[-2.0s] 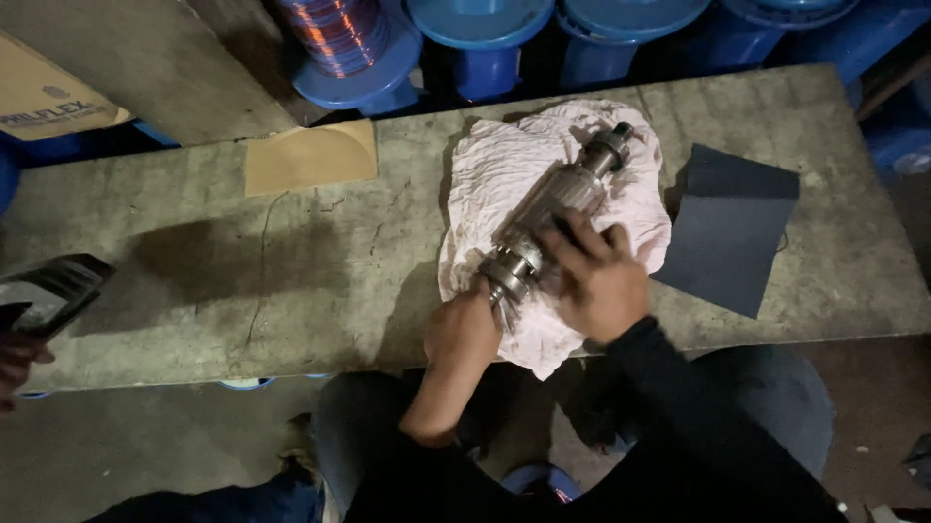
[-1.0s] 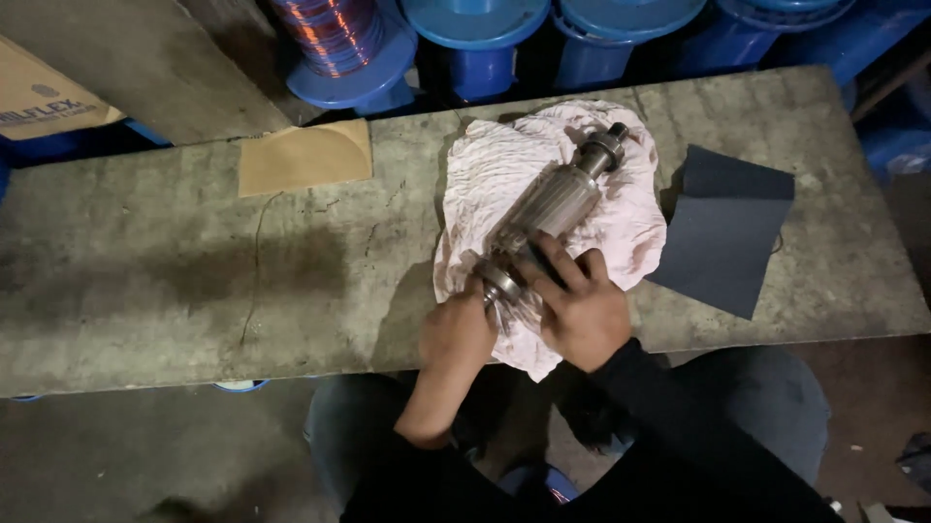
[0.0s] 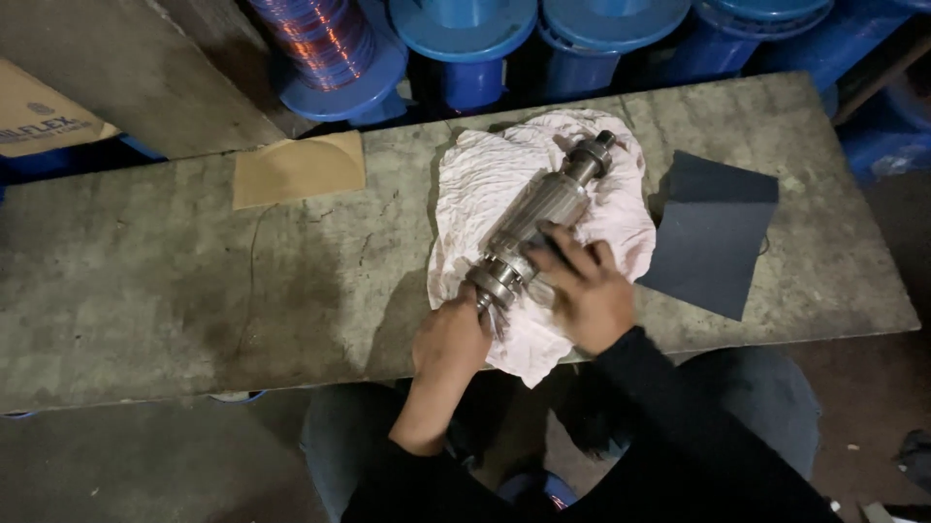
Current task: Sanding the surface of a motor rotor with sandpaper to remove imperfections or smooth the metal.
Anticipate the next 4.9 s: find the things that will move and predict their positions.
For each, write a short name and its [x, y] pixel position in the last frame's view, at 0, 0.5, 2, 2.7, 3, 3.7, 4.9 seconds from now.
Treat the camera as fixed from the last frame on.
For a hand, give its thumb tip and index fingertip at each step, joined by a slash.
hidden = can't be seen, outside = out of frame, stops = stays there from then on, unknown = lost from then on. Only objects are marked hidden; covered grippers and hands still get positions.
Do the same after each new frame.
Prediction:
small folded dark sandpaper: [538, 244] [527, 253] [545, 241] [564, 213] [525, 259] [552, 236] [554, 233]
right hand: [561, 290]/[531, 253] [547, 296]/[515, 259] [553, 292]/[530, 241] [578, 255]/[549, 212] [537, 297]/[509, 256] [551, 283]/[538, 238] [561, 280]/[546, 232]

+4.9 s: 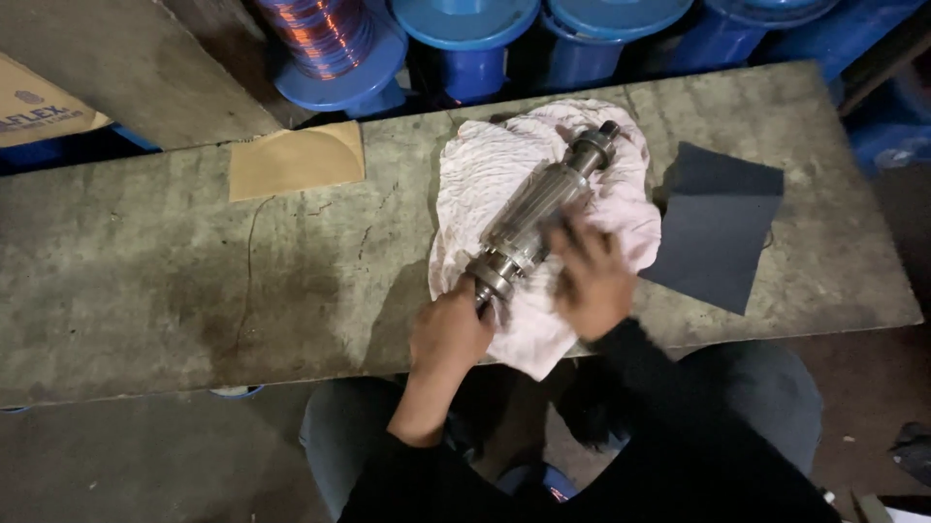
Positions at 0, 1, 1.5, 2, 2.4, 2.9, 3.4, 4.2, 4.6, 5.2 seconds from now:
small folded dark sandpaper: [556, 227] [550, 233] [569, 210] [531, 249] [525, 250] [539, 241] [560, 218] [563, 213] [567, 203] [521, 253]
right hand: [563, 274]/[547, 225] [560, 275]/[540, 236] [579, 256]/[559, 212] [551, 290]/[517, 259] [550, 293]/[511, 260] [547, 284]/[524, 248] [564, 265]/[539, 215] [574, 261]/[554, 212] [579, 254]/[556, 209] [541, 297]/[518, 267]

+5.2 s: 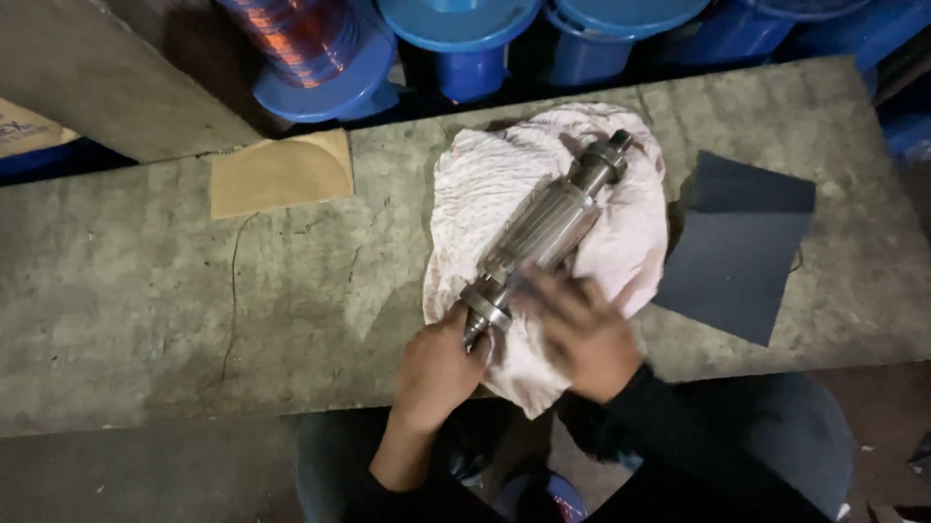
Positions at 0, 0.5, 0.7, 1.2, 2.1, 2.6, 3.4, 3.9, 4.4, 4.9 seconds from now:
small folded dark sandpaper: [521, 283] [555, 255] [514, 299] [542, 277] [527, 289] [532, 282] [562, 250] [566, 243] [540, 263] [519, 297]
right hand: [544, 331]/[518, 300] [576, 305]/[544, 265] [546, 344]/[515, 303] [568, 315]/[555, 259] [560, 324]/[544, 269] [561, 308]/[542, 259] [575, 286]/[577, 250] [590, 267]/[578, 221] [572, 299]/[560, 246] [552, 323]/[527, 275]

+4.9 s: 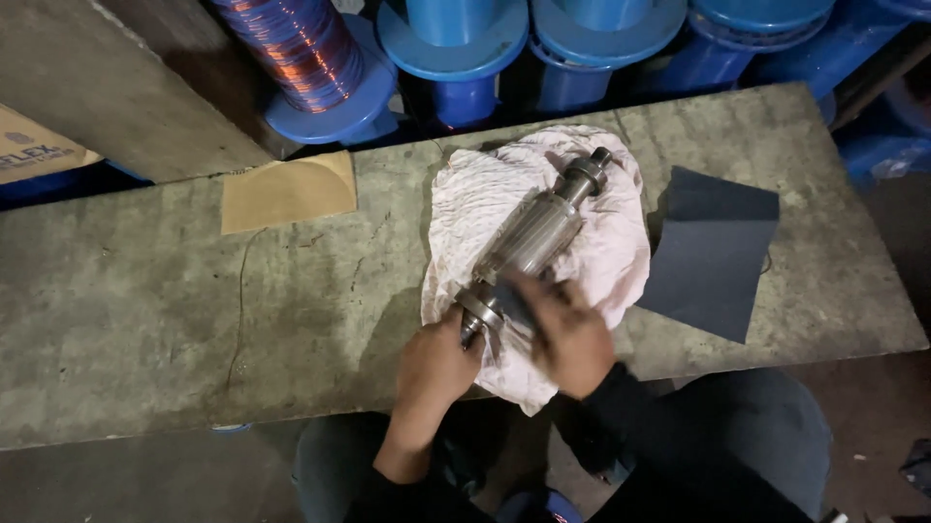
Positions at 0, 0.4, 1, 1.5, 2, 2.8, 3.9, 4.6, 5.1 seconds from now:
small folded dark sandpaper: [511, 299] [528, 275] [516, 294] [542, 256] [524, 276] [523, 275] [616, 236] [617, 242] [557, 233]
left hand: [482, 337]/[464, 321] [481, 339]/[464, 320] [478, 338]/[465, 317] [481, 339]/[464, 320] [480, 338]/[463, 319] [483, 338]/[463, 319] [513, 317]/[520, 273] [528, 310]/[523, 259] [491, 325]/[456, 302]
right hand: [542, 323]/[517, 277] [556, 308]/[539, 254] [548, 318]/[525, 269] [562, 280]/[550, 230] [548, 307]/[535, 255] [545, 305]/[535, 255] [601, 273]/[627, 206] [605, 269]/[609, 214] [579, 263]/[538, 231]

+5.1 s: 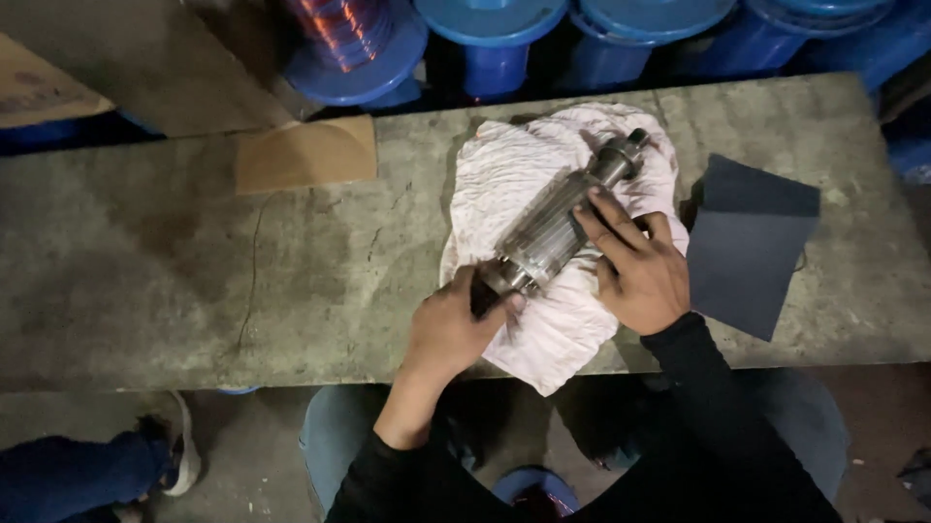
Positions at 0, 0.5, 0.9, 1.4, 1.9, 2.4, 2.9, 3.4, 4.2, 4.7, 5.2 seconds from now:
metal motor rotor: [545, 232] [547, 232] [545, 233] [569, 241] [568, 234] stops
small folded dark sandpaper: [594, 212] [594, 211] [594, 207] [609, 210] [593, 239] [564, 268] [560, 267] [588, 249] [562, 279] [561, 283] [571, 268]
left hand: [513, 302]/[478, 276] [530, 323]/[482, 278] [504, 302]/[504, 300] [525, 324]/[502, 298] [524, 316]/[502, 309] [523, 316]/[499, 304] stops
right hand: [613, 245]/[574, 208] [619, 254]/[578, 213] [613, 255]/[579, 213] [633, 257]/[594, 213] [607, 278]/[576, 241] [583, 309]/[546, 264] [583, 302]/[546, 273] [606, 275]/[570, 241] [578, 305]/[569, 250] [582, 304]/[578, 243] [582, 297]/[577, 238]

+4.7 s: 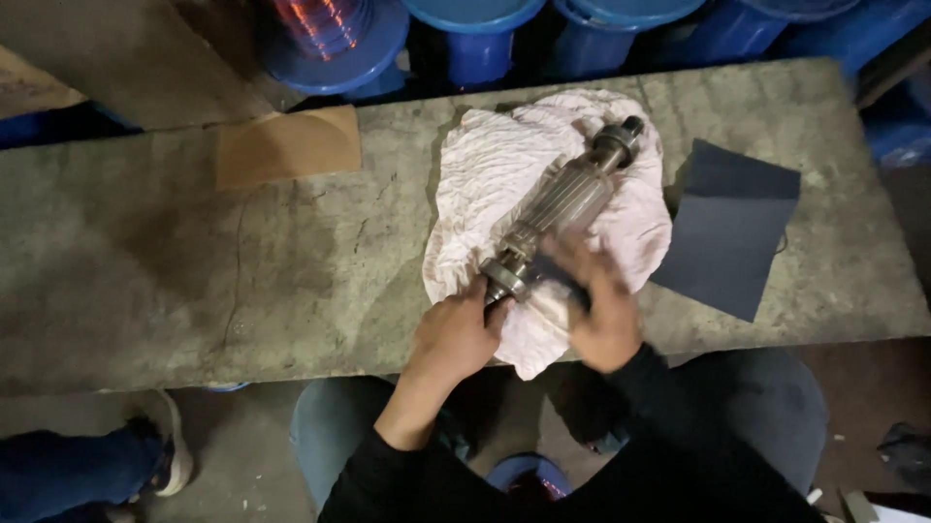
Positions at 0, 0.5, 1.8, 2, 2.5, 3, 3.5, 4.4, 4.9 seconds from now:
small folded dark sandpaper: [550, 272] [559, 256] [563, 246] [555, 259] [549, 262] [543, 280] [555, 256] [564, 241] [581, 218]
right hand: [571, 291]/[565, 230] [570, 285]/[564, 225] [585, 266]/[569, 221] [578, 282]/[555, 235] [572, 284]/[553, 237] [567, 292]/[534, 247] [575, 279]/[563, 232] [568, 275]/[550, 232] [574, 265]/[566, 218]

